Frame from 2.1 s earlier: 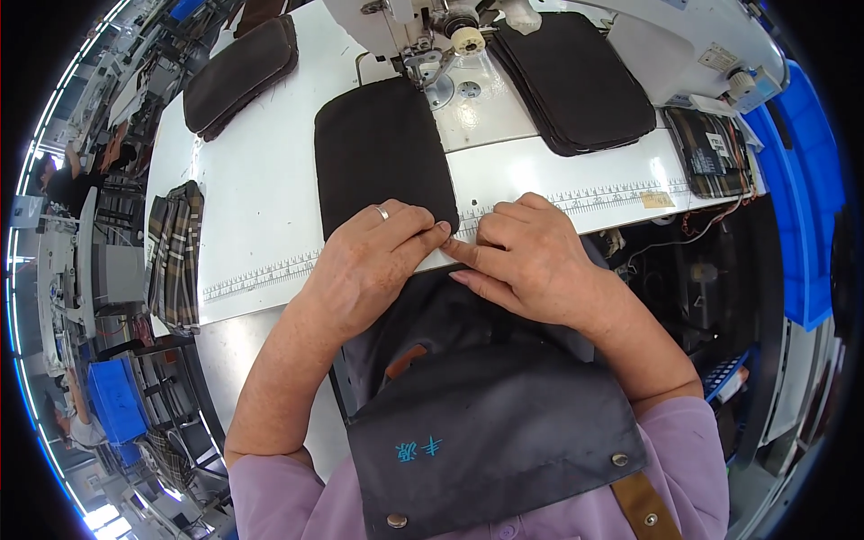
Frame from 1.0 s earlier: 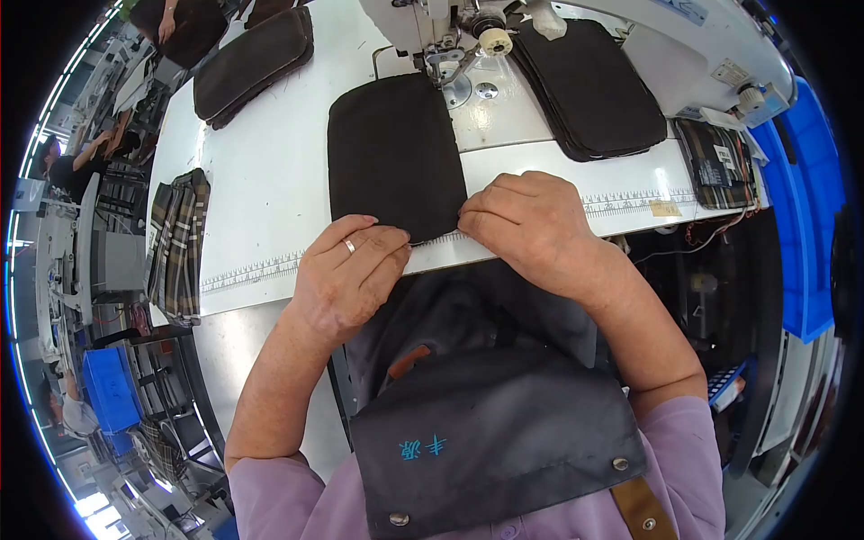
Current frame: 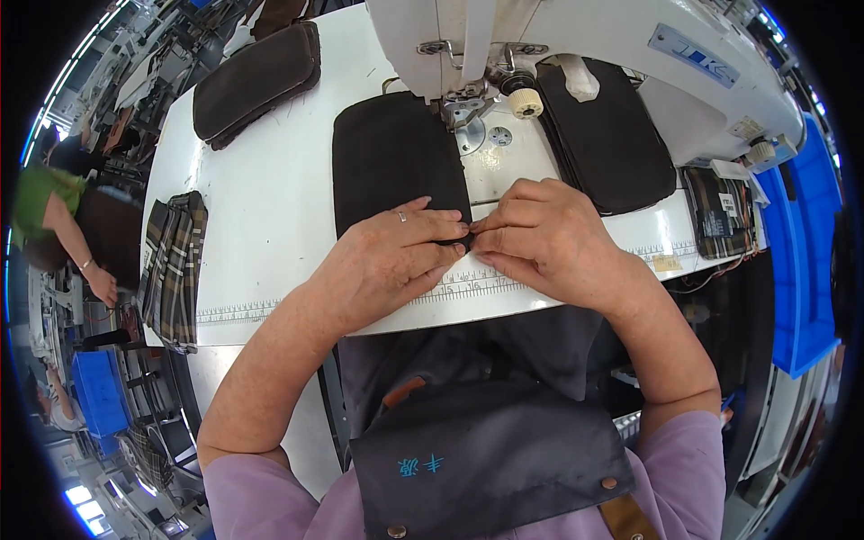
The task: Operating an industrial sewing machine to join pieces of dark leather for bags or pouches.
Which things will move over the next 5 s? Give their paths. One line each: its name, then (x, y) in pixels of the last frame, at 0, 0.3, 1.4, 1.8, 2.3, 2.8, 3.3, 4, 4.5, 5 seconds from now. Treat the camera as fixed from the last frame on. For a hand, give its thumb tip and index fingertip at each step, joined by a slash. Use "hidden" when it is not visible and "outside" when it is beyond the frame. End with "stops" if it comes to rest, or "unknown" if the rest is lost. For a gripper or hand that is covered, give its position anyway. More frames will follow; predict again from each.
dark leather panel with plaid lining: (398, 175) (394, 144) (356, 172) (360, 179) (366, 180) (367, 179) (367, 176) (365, 153) (351, 145) (365, 193)
left hand: (442, 265)/(460, 250) (436, 222)/(449, 207) (441, 176)/(444, 148) (442, 213)/(441, 168) (428, 216)/(441, 202) (435, 233)/(445, 217) (431, 219)/(440, 204) (401, 196)/(448, 183) (408, 159)/(443, 137) (419, 154)/(431, 127)
right hand: (490, 262)/(489, 249) (486, 220)/(481, 206) (479, 169)/(473, 154) (477, 212)/(473, 192) (474, 248)/(483, 235) (480, 240)/(479, 229) (470, 214)/(471, 204) (477, 193)/(479, 186) (469, 172)/(467, 148) (468, 176)/(465, 158)

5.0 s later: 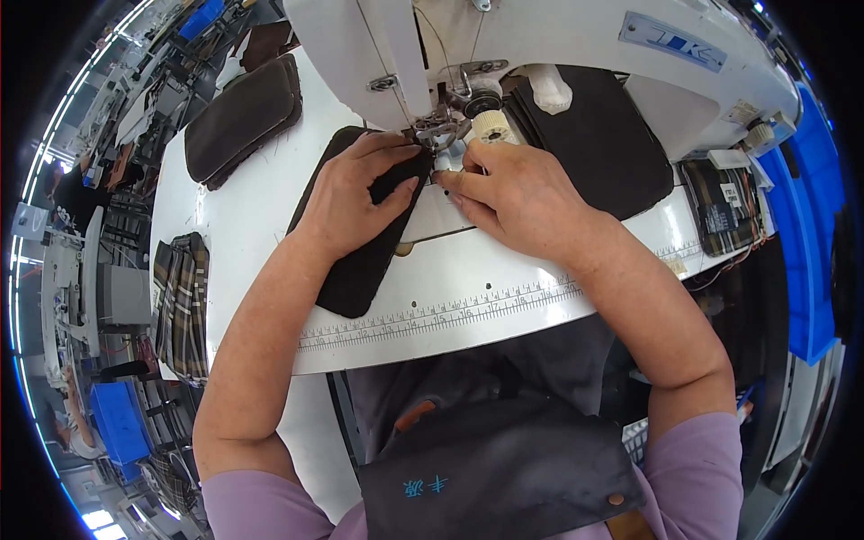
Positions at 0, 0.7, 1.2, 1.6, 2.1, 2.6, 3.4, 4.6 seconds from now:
dark leather panel with plaid lining: (359, 224) (403, 253) (403, 253) (402, 246) (400, 234) (394, 227) (393, 230) (381, 167)
left hand: (409, 180)/(419, 151) (417, 192)/(409, 157) (424, 213)/(432, 174) (426, 204)/(427, 167) (428, 233)/(454, 189) (441, 297)/(464, 267) (451, 310)/(455, 302) (398, 229)/(439, 211)
right hand: (459, 198)/(455, 180) (465, 213)/(458, 186) (455, 239)/(457, 208) (463, 227)/(458, 198) (472, 243)/(478, 221) (483, 322)/(477, 301) (485, 315)/(486, 299) (466, 222)/(473, 211)

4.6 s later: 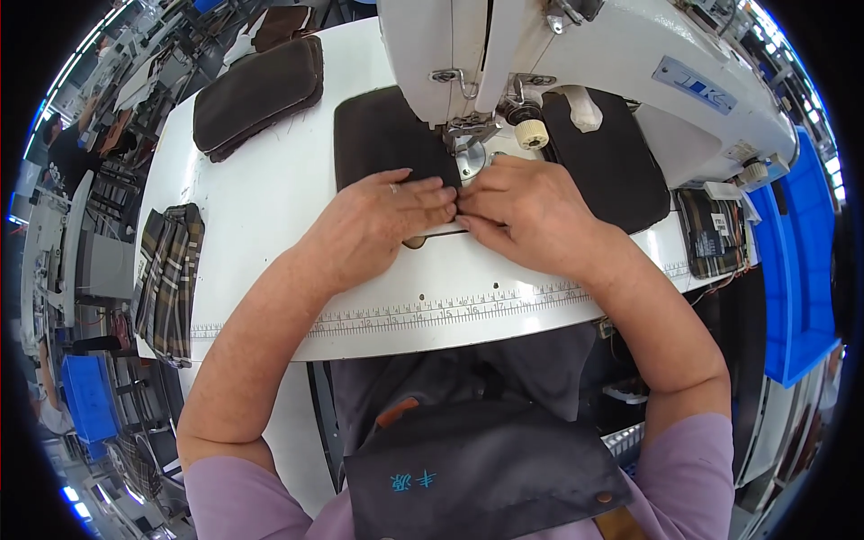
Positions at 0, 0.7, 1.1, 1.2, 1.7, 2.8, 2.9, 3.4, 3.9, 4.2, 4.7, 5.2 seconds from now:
dark leather panel with plaid lining: (394, 159) (359, 170) (352, 174) (356, 185) (354, 182) (364, 179) (365, 178) (370, 174) (365, 166) (359, 155) (351, 172) (357, 207)
left hand: (402, 223)/(446, 210) (436, 195)/(443, 158) (434, 233)/(439, 162) (435, 240)/(439, 163) (442, 242)/(444, 163) (440, 222)/(446, 168) (430, 223)/(449, 182) (418, 220)/(446, 202) (421, 212)/(446, 197) (420, 189)/(445, 174) (429, 182)/(439, 159) (420, 195)/(435, 160)
right hand: (473, 223)/(480, 213) (472, 194)/(471, 169) (470, 199)/(468, 181) (470, 202)/(467, 186) (469, 206)/(466, 189) (476, 218)/(477, 211) (475, 218)/(478, 210) (479, 220)/(486, 216) (481, 211)/(477, 202) (476, 199)/(469, 178) (476, 198)/(476, 172) (468, 201)/(465, 172)

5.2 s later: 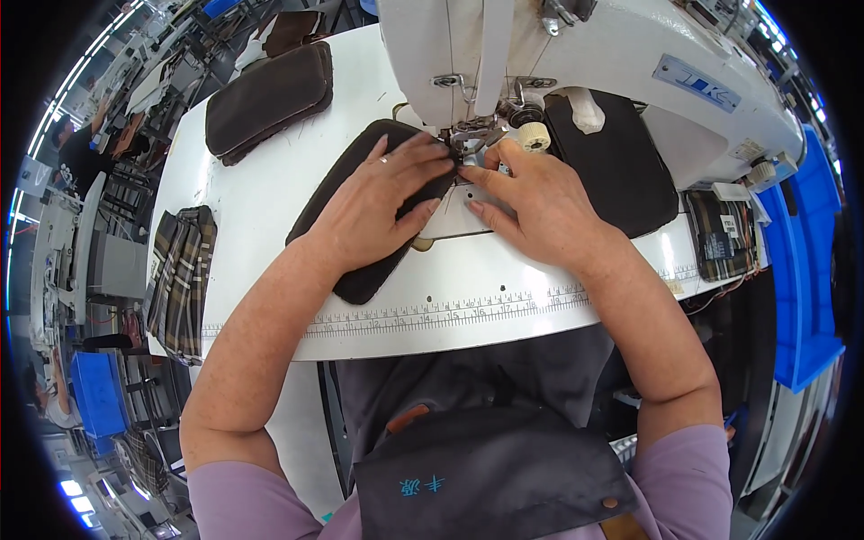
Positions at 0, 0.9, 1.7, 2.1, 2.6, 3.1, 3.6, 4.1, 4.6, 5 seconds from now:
dark leather panel with plaid lining: (367, 211) (411, 218) (345, 306) (290, 340) (360, 376) (218, 123) (259, 96) stops
dark leather panel: (618, 162) (618, 162) (618, 162) (618, 162) (618, 162) (618, 162) (618, 162) (618, 162) (618, 162) (642, 159)
left hand: (429, 199)/(443, 164) (454, 196)/(440, 150) (386, 355)/(413, 299) (257, 331)/(254, 326) (351, 329)/(341, 346) (192, 106)/(196, 103) (350, 169)/(349, 142) (587, 240)/(589, 212) (586, 214)/(587, 201) (591, 212)/(601, 205)
right hand: (476, 204)/(473, 176) (479, 206)/(473, 176) (484, 192)/(473, 177) (456, 254)/(439, 233) (404, 285)/(402, 285) (496, 264)/(500, 259) (483, 281)/(487, 270) (553, 337)/(558, 327) (593, 322)/(596, 317) (646, 286)/(613, 273)

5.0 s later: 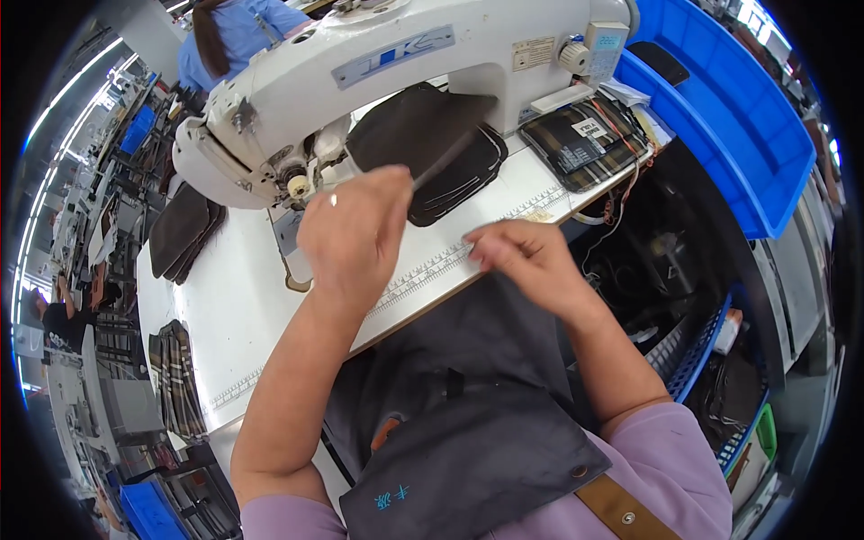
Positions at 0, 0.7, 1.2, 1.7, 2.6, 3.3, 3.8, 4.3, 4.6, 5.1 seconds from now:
dark leather panel: (419, 135) (331, 319) (360, 296) (362, 299) (369, 297) (378, 280) (383, 276) (376, 287) (372, 299) (365, 310)
stack of plaid lining pieces: (175, 378) (175, 378) (175, 378) (175, 378) (175, 378) (175, 378) (192, 377) (203, 399) (170, 416) (214, 359)
plaid lining piece: (181, 374) (181, 374) (181, 374) (174, 376) (157, 377) (144, 367) (182, 376) (195, 400) hidden hidden
left hand: (395, 204)/(400, 194) (248, 413)/(241, 411) (210, 429)/(181, 408) (161, 411)/(160, 411) (157, 413)/(152, 404) (150, 398)/(147, 387) (211, 432)/(194, 393) (217, 443)/(203, 417) (154, 449)/(138, 430) (179, 314)/(158, 280)
right hand: (493, 233)/(466, 237) (321, 253)/(352, 268) (348, 237)/(357, 245) (351, 240)/(357, 247) (356, 237)/(367, 244) (363, 227)/(373, 233) (366, 224)/(375, 230) (360, 233)/(369, 237) (357, 242)/(368, 246) (352, 249)/(361, 255)

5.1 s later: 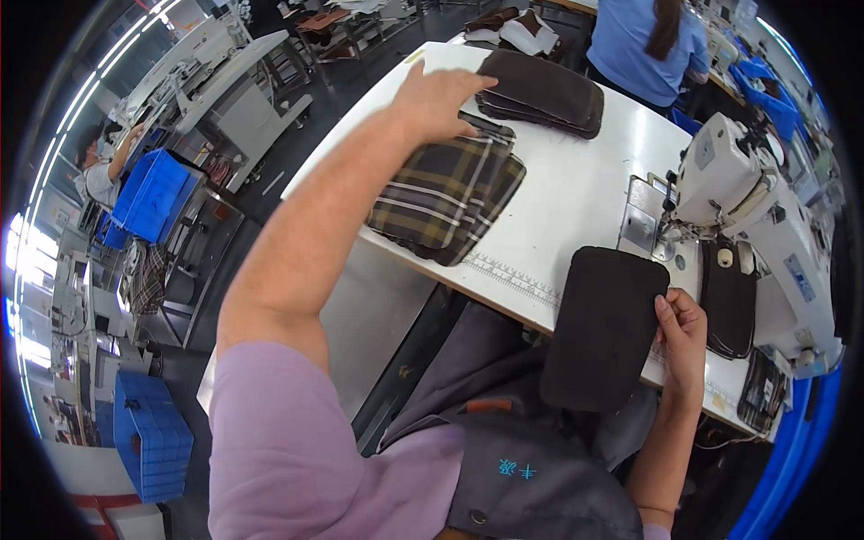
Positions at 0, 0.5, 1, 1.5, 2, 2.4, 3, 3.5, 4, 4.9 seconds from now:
dark leather panel: (603, 328) (605, 332) (598, 330) (627, 325) (562, 292) (569, 300) (568, 300) (569, 302) (579, 330) (614, 361)
stack of plaid lining pieces: (443, 192) (427, 167) stops
plaid lining piece: (435, 184) (423, 169) (420, 165) (547, 239) (582, 223) (582, 223) (582, 223) (598, 225) (610, 248) (659, 331)
left hand: (474, 131)/(489, 89) (457, 207)/(457, 152) (366, 208)/(371, 199) (541, 302)/(559, 288) (554, 143)/(565, 120) (555, 92)/(556, 83) (568, 127)/(583, 97) (586, 214)/(588, 199) (567, 239)/(568, 228) (628, 305)/(622, 304)
right hand: (657, 296)/(653, 304) (656, 298)/(655, 309) (649, 300)/(647, 309) (681, 293)/(670, 303) (604, 245)/(609, 258) (599, 256)/(603, 258) (598, 257)/(600, 259) (601, 258)/(605, 256) (601, 268)/(605, 266) (636, 342)/(644, 347)

